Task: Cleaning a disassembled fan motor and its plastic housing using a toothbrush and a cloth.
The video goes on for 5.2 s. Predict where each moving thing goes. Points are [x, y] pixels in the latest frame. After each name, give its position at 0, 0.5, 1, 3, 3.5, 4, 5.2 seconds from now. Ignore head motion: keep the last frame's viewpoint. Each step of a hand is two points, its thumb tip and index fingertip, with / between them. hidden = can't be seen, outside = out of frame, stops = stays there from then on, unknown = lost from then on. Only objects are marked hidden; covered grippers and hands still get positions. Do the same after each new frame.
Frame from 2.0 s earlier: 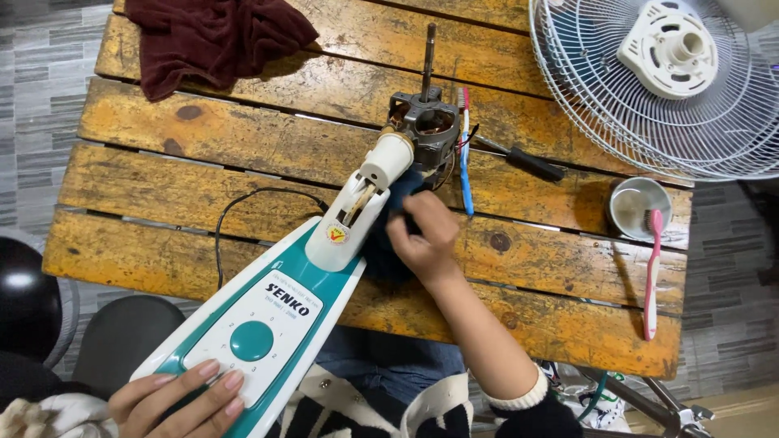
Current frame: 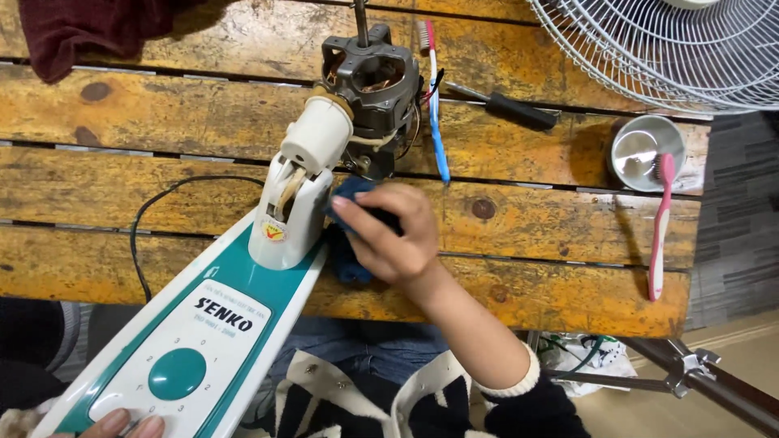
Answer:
teal and white fan body with exposed motor: hidden hidden [267, 277] hidden hidden [255, 284] [244, 282]
blue cloth: [355, 229] [349, 232] [344, 239] [369, 239] [341, 226] [346, 256] [328, 203]
right hand: [346, 224]/[339, 210] [345, 218]/[342, 212] [332, 207]/[342, 198] [377, 217]/[375, 201] [325, 242]/[323, 236] [351, 315]/[349, 311] [213, 246]/[241, 201]

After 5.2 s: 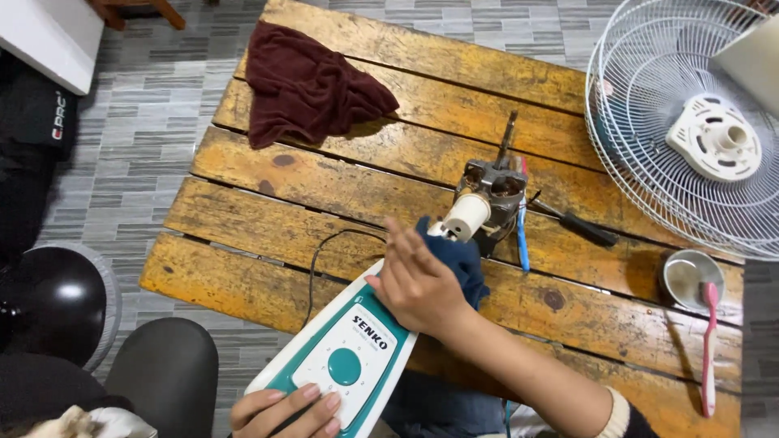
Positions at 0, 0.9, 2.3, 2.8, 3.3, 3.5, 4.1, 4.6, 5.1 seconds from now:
teal and white fan body with exposed motor: [387, 307] [388, 311] [383, 311] [384, 311] [382, 310] [381, 309] [358, 310] [355, 306] [358, 301]
blue cloth: [453, 263] [440, 283] [448, 275] [473, 286] [462, 287] [435, 296] [407, 357] [393, 345] [392, 326]
right hand: [365, 277]/[387, 250] [410, 354]/[398, 314] [405, 289]/[414, 254] [410, 296]/[436, 292] [427, 331]/[438, 291] [407, 363]/[388, 316] [378, 432]/[369, 410] outside/[364, 383] [365, 427]/[362, 326]

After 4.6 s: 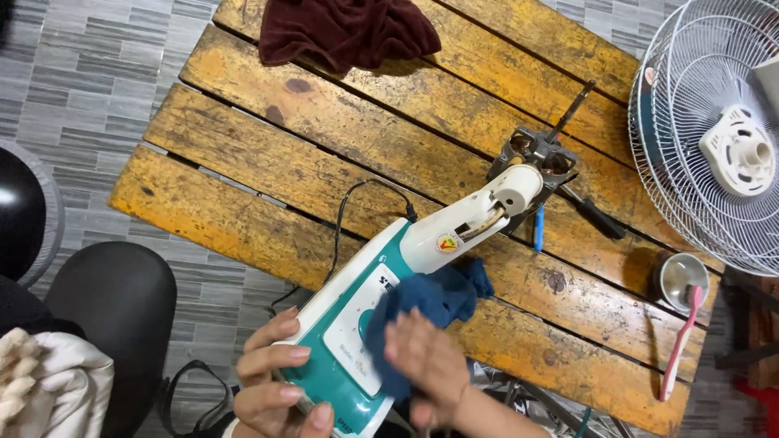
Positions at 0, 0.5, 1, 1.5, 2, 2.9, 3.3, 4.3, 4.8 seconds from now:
blue cloth: [424, 310] [435, 293] [429, 287] [379, 304] [368, 329] [370, 338] [377, 326] [438, 323] [429, 366]
left hand: [323, 403]/[291, 391] [324, 398]/[297, 388] [327, 395]/[295, 377] [318, 409]/[283, 392] [321, 405]/[286, 393] [319, 403]/[283, 382] [322, 402]/[288, 383] [328, 418]/[296, 382] outside
right hand: [421, 423]/[388, 345] [407, 394]/[396, 287] [398, 389]/[339, 276] outside/[337, 309] outside/[339, 358] outside/[319, 335] [360, 424]/[330, 335] [417, 362]/[425, 322] [494, 421]/[461, 414]

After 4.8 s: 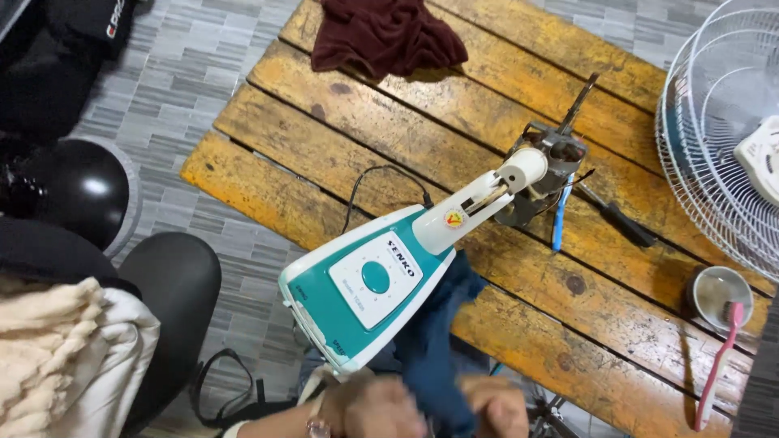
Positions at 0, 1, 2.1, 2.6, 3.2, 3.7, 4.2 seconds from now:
teal and white fan body with exposed motor: [417, 243] [417, 243] [392, 276] [414, 255] [428, 247] [417, 254] [403, 257]
blue cloth: [436, 347] [469, 301] [432, 312] [424, 322] [439, 302] [426, 315] [416, 323]
left hand: [400, 427]/[407, 415] [254, 317]/[240, 295] [235, 322]/[248, 292] [312, 323]/[306, 301] [352, 306]/[339, 293] [314, 317]/[308, 294] [272, 329]/[279, 298]
right hand: [496, 407]/[464, 399] [491, 285]/[496, 278] [420, 390]/[422, 323] [417, 403]/[414, 373] [426, 363]/[421, 340] [427, 369]/[413, 349] [405, 355]/[402, 339]

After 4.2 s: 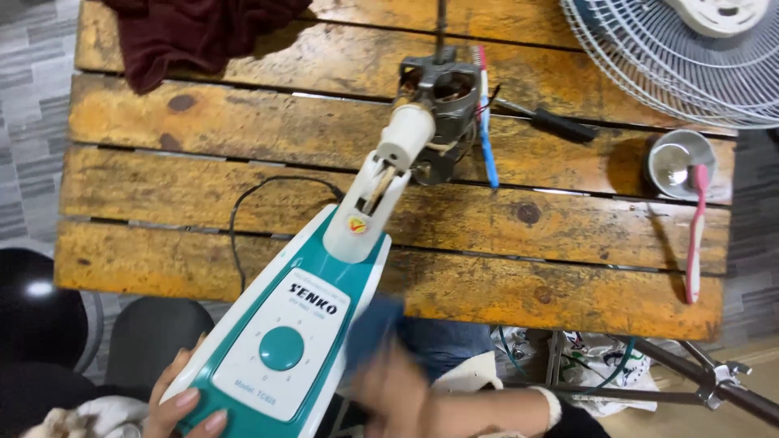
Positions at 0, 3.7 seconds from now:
blue cloth: [372, 331] [391, 289]
left hand: [209, 428]/[202, 392] outside
right hand: [371, 372]/[365, 354] [404, 276]/[409, 270]

